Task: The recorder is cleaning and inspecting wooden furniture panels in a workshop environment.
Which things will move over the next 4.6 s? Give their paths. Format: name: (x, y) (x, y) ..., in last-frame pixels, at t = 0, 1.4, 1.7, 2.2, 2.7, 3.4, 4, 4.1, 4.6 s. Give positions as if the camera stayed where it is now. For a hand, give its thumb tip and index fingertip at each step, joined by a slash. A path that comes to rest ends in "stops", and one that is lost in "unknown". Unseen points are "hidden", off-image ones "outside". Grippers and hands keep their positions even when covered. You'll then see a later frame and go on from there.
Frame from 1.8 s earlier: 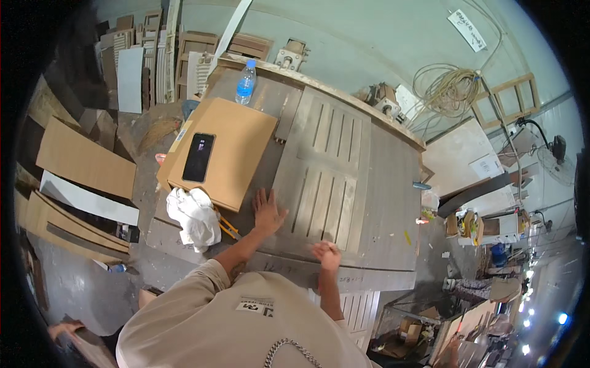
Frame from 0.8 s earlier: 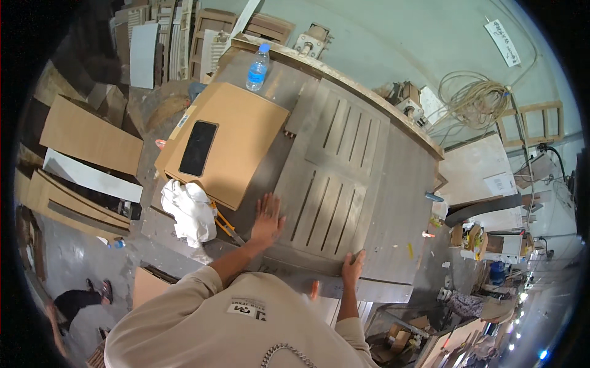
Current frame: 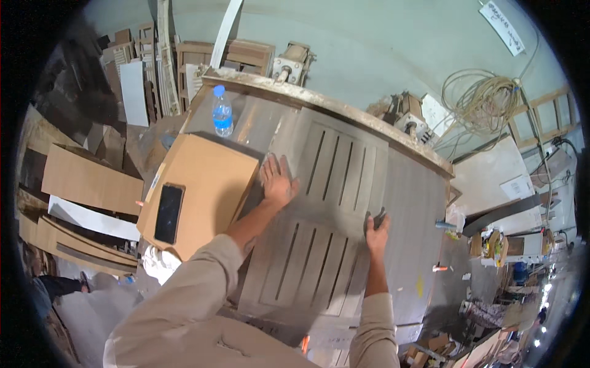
grey slotted wooden door panel: (324, 213) (324, 213) (324, 213) (324, 213) (324, 213) (324, 213) (329, 224) (328, 220) (318, 247)
left hand: (296, 182)/(281, 161) (298, 168)/(279, 151) (299, 168)/(280, 151) (298, 169)/(279, 153) (297, 170)/(279, 153) (293, 179)/(280, 158) (259, 285)/(241, 267) (256, 278)/(240, 264) (239, 276)/(237, 280)
right hand: (371, 220)/(388, 217) (373, 194)/(390, 191) (373, 194)/(390, 191) (373, 196)/(389, 194) (373, 196)/(388, 194) (367, 195)/(384, 191) (343, 301)/(360, 294) (335, 311)/(353, 306) (341, 330)/(354, 325)

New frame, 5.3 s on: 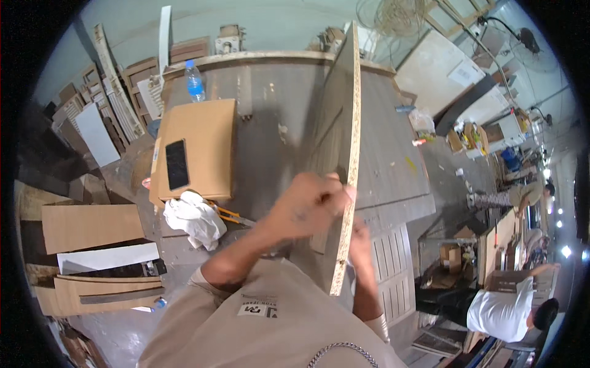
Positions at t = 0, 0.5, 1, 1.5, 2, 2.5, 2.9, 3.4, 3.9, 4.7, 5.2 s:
grey slotted wooden door panel: (336, 156) (349, 164) (357, 154) (441, 246) outside (380, 294) (373, 215) (397, 203) (386, 191) (385, 184) (383, 170)
white cloth rag: (195, 219) (195, 219) (195, 219) (195, 219) (195, 219) (195, 219) (195, 219) (195, 219) (225, 225) (288, 170) (277, 151)
left hand: (346, 200)/(323, 208) (297, 196)/(295, 204) (304, 196)/(295, 206) (349, 210)/(353, 220) (361, 305)/(353, 306) (343, 259)/(335, 255) (285, 223)/(287, 223) (200, 228)/(187, 231) (221, 204)/(222, 200) (282, 143)/(285, 129) (288, 127)/(271, 111)
right hand: (342, 219)/(337, 212) (395, 207)/(403, 184) (387, 231)/(393, 224) outside/(370, 360) outside (408, 355)/(419, 342) (442, 241)/(444, 221) (435, 195)/(432, 179) (427, 192)/(423, 167) (416, 191)/(416, 170) (416, 192)/(415, 172)

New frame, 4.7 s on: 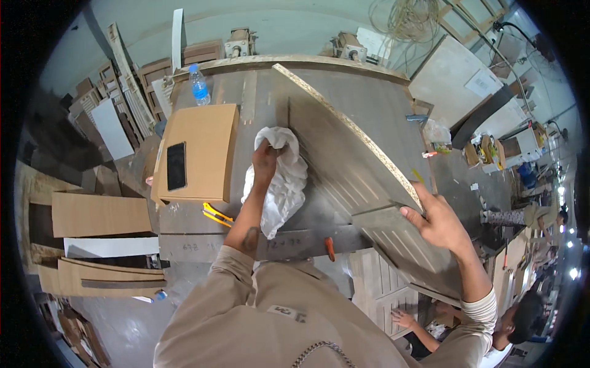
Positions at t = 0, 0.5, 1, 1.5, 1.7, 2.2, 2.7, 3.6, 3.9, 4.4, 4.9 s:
grey slotted wooden door panel: (369, 202) (368, 192) (370, 196) (368, 195) (369, 195) (373, 193) (373, 188) (370, 198) (372, 214) (379, 218) outside
white cloth rag: (278, 179) (268, 163) (261, 152) (258, 153) (262, 151) (260, 147) (260, 146) (274, 178) (174, 222) (186, 236) (186, 236)
left hand: (278, 152)/(281, 137) (285, 135)/(269, 119) (294, 135)/(271, 116) (291, 136)/(275, 121) (292, 132)/(271, 112) (295, 129)/(278, 107) (300, 130)/(283, 108) (279, 181)/(276, 181) (188, 247)/(179, 249) (298, 228)/(302, 230) (292, 328)/(291, 330)
right hand: (406, 211)/(408, 187) (406, 213)/(408, 190) (406, 213)/(409, 191) (407, 213)/(410, 193) (406, 214)/(410, 195) (408, 206)/(411, 184) (412, 201)/(415, 182) (410, 191)/(410, 170) (405, 194)/(401, 174) (420, 263)/(430, 249) outside

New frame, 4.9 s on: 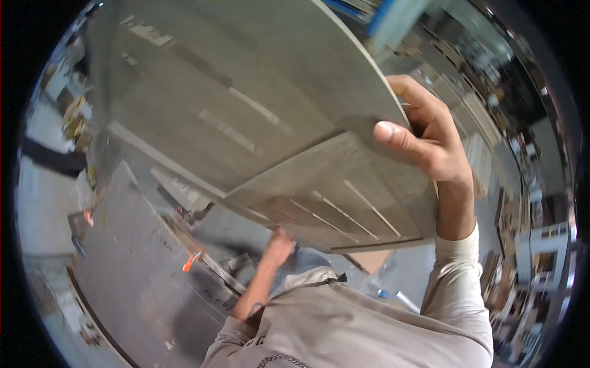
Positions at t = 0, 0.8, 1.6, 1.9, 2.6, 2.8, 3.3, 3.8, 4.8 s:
grey slotted wooden door panel: (277, 152) (360, 228) (356, 195) (356, 195) (356, 195) (356, 195) hidden hidden hidden
grey slotted wooden door panel: (214, 143) (214, 143) (214, 143) (214, 143) (214, 143) (211, 143) (218, 135) (164, 206) (152, 331)
left hand: (279, 229)/(286, 222) (324, 228)/(312, 243) (307, 214)/(300, 220) (269, 270)/(267, 277) (202, 205)/(197, 218) (189, 203)/(184, 220) (175, 178)/(175, 187) (172, 313)/(165, 304) (191, 332)/(194, 348)
right hand: (377, 131)/(369, 95) (389, 250)/(388, 257) (366, 231)/(365, 232) (346, 260)/(344, 261) (282, 157)/(288, 150) (268, 120)/(277, 112) (289, 97)/(294, 95) (214, 135)/(218, 134) (183, 287)/(182, 282)

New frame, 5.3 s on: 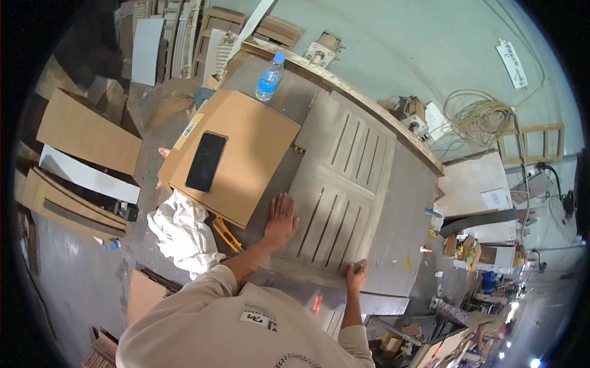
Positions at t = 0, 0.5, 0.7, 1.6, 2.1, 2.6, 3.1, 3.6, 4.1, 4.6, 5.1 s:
grey slotted wooden door panel: (345, 189) (344, 185) (345, 184) (345, 184) (345, 184) (345, 184) (345, 184) (345, 184) (345, 184) (345, 184) (363, 192)
left hand: (298, 220)/(293, 200) (324, 151)/(314, 132) (311, 148)/(301, 127) (311, 141)/(303, 123) (311, 140)/(304, 123) (310, 140)/(304, 123) (310, 140)/(305, 123) (309, 140)/(304, 123) (306, 148)/(304, 130) (265, 234)/(273, 218) (287, 223)/(279, 209)
right hand: (352, 265)/(367, 262) (374, 193)/(386, 189) (373, 193)/(383, 186) unknown

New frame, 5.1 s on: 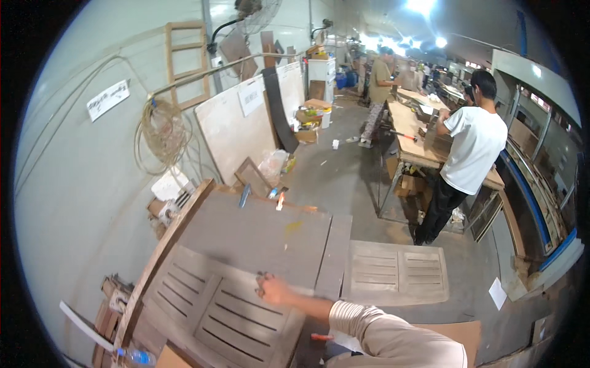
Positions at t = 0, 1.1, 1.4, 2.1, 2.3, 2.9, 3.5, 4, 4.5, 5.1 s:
grey slotted wooden door panel: (210, 302) (224, 322) (234, 304) (240, 316) (247, 307) (323, 304) (435, 339) outside outside outside
left hand: outside (250, 347)/(267, 348) (273, 353)/(281, 350) (273, 349)/(289, 353) (268, 349)/(282, 348) (265, 359)/(271, 354) (391, 322)/(376, 333) (421, 361)/(410, 360) outside (339, 339)/(331, 343)
right hand: (260, 291)/(261, 280) (271, 328)/(263, 316) (277, 321)/(272, 310) (262, 332)/(261, 326) (281, 317)/(279, 312) (397, 336)/(390, 327) outside outside outside outside

